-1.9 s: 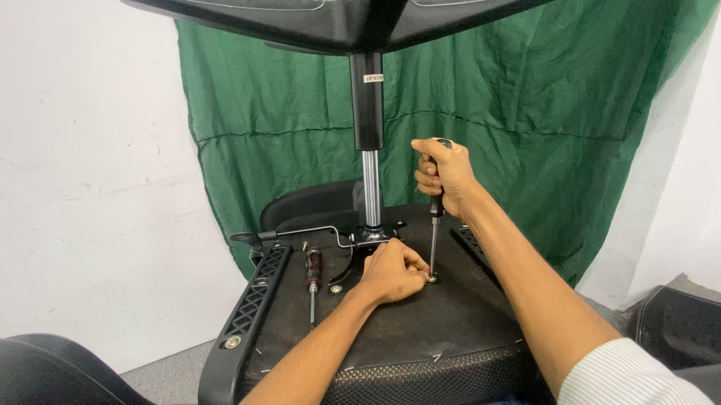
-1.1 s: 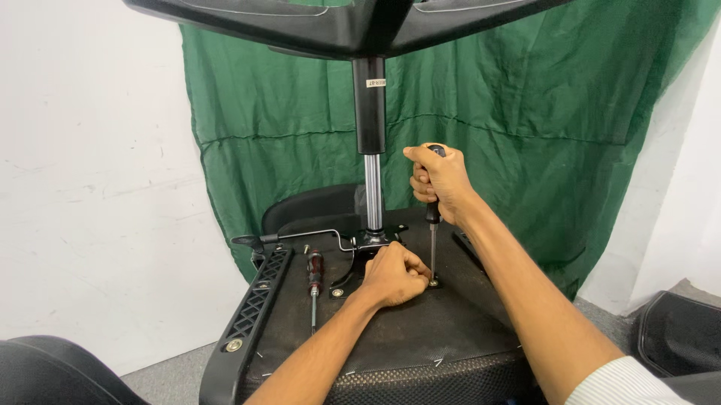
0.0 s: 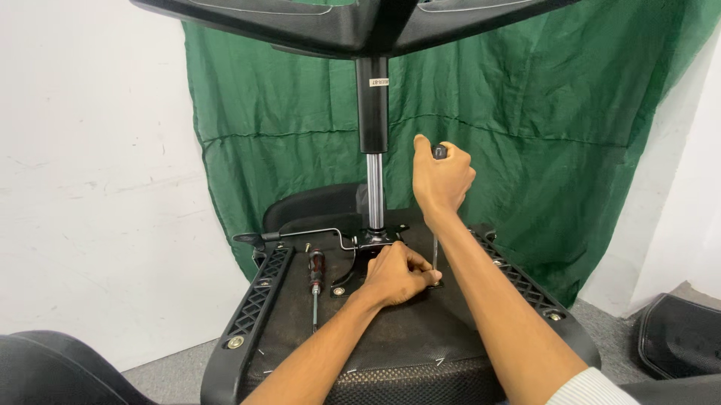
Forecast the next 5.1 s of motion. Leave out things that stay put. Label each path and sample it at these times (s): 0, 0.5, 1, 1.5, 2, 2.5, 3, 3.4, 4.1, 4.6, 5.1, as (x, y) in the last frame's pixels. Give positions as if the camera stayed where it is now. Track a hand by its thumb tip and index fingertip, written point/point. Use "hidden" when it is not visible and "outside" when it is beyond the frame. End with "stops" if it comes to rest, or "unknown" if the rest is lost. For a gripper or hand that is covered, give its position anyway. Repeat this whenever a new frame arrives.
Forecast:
black-handled screwdriver: (436, 214) (435, 210) (433, 209) (436, 210) (436, 210) (435, 211) (432, 209) (417, 211) (422, 211) (425, 211) (429, 211)
left hand: (437, 279)/(429, 276) (434, 280)/(429, 282) (434, 282)/(429, 283) (435, 282)/(429, 279) (434, 285)/(429, 279) (411, 282)/(432, 274) (412, 279)/(429, 273) (418, 279)/(425, 275) stops
right hand: (423, 140)/(431, 171) (422, 148)/(398, 151) (409, 136)/(428, 163) (419, 134)/(431, 158) (414, 141)/(434, 164) (412, 144)/(433, 164) (407, 138)/(423, 161) (381, 147)/(400, 165) (389, 145)/(408, 165) (390, 148)/(411, 165) (398, 146)/(416, 164)

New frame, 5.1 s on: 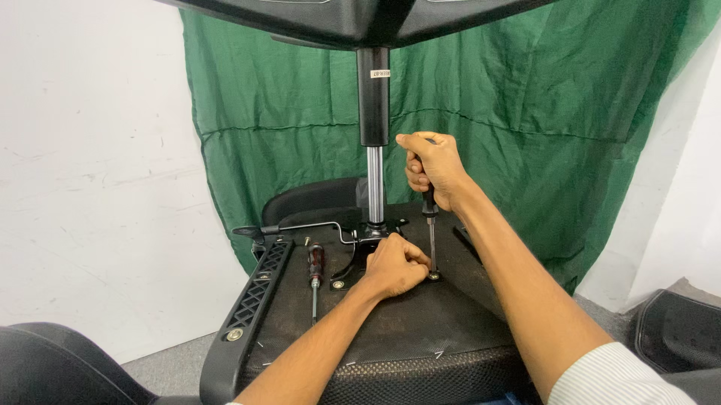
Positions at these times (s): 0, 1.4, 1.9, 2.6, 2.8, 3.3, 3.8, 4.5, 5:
left hand: (420, 272)/(430, 265) (416, 274)/(427, 267) (419, 273)/(428, 266) (436, 269)/(426, 271) stops
right hand: (399, 139)/(417, 157) (390, 139)/(409, 163) (406, 136)/(423, 157) (416, 130)/(430, 151) (390, 138)/(408, 158) (418, 132)/(434, 150) (399, 136)/(414, 153) (401, 133)/(418, 155) (412, 130)/(421, 157)

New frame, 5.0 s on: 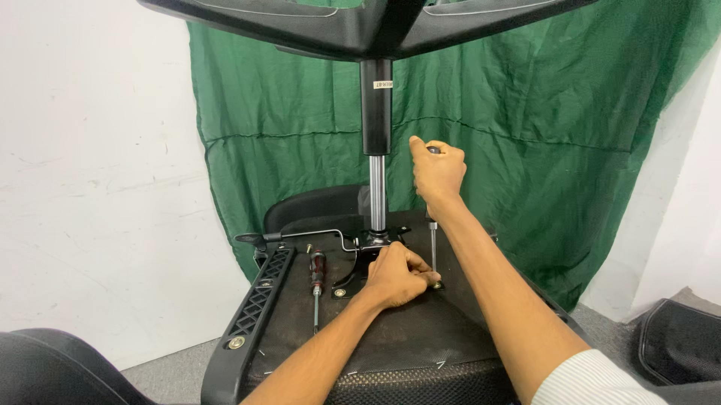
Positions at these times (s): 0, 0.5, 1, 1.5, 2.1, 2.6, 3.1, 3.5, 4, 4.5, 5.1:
black-handled screwdriver: (431, 213) (427, 208) (444, 213) (445, 245) (497, 255) (482, 265) (451, 280) stops
red and black screwdriver: (318, 285) (318, 285) (318, 285) (318, 285) (318, 285) (315, 281) (310, 282) (371, 227) (350, 227) (347, 228) (338, 230)
left hand: (436, 279)/(429, 278) (432, 274)/(423, 271) (423, 267)/(419, 269) (397, 260)/(395, 257) (371, 250)/(362, 246) (328, 283)/(323, 273) (298, 302)/(283, 276) (366, 238)/(368, 231) (351, 239)/(363, 231) (349, 242)/(358, 233) (338, 292)/(330, 284)
right hand: (414, 140)/(423, 167) (415, 156)/(411, 154) (451, 171)/(464, 156) (469, 223)/(477, 240) (516, 255)/(544, 270) (489, 278)/(524, 276) (460, 238)/(481, 256) (390, 184)/(384, 196) (359, 191)/(356, 161) (350, 194)/(341, 158) (333, 205)/(327, 162)

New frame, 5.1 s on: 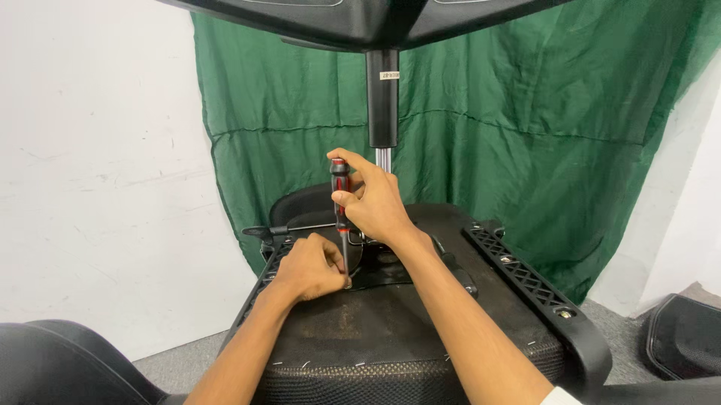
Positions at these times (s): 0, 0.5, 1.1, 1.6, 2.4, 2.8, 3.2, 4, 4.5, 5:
right hand: (337, 197)/(331, 153) (344, 195)/(352, 155) (336, 188)/(337, 160) (348, 187)/(348, 159) (316, 198)/(322, 161) (337, 193)/(329, 158) (337, 202)/(335, 155) (342, 201)/(336, 157) (338, 201)/(338, 156) (334, 196)/(334, 158)

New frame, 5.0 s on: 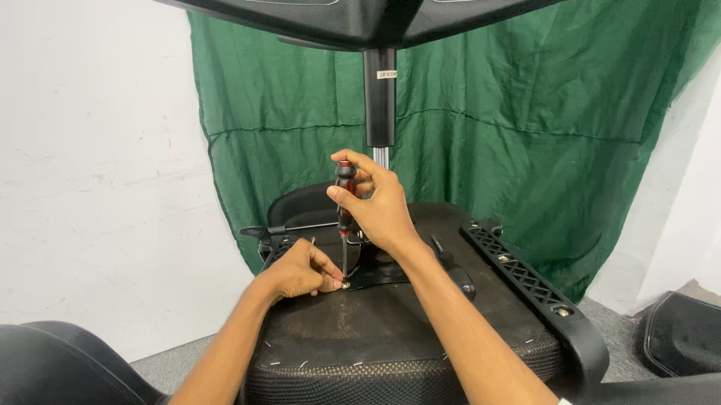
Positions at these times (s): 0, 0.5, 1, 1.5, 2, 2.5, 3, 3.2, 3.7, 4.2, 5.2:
right hand: (333, 196)/(333, 158) (337, 194)/(326, 158) (344, 193)/(332, 157) (338, 198)/(334, 155) (334, 197)/(332, 158) (351, 196)/(336, 158) (339, 196)/(336, 158) (349, 198)/(333, 158) (341, 195)/(332, 158) (342, 191)/(332, 158) (350, 186)/(337, 155)

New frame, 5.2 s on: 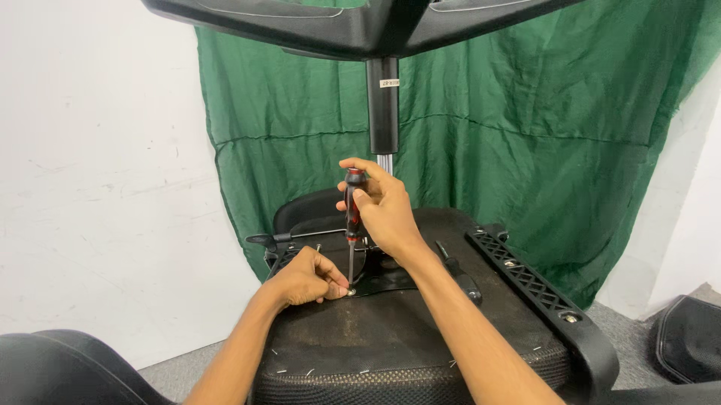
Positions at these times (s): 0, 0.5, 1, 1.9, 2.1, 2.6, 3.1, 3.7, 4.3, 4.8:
right hand: (355, 193)/(341, 163) (351, 199)/(341, 159) (338, 201)/(333, 164) (348, 199)/(339, 161) (334, 206)/(340, 164) (343, 207)/(333, 163) (351, 204)/(338, 164) (342, 203)/(345, 162) (337, 204)/(340, 164) (348, 203)/(335, 166)

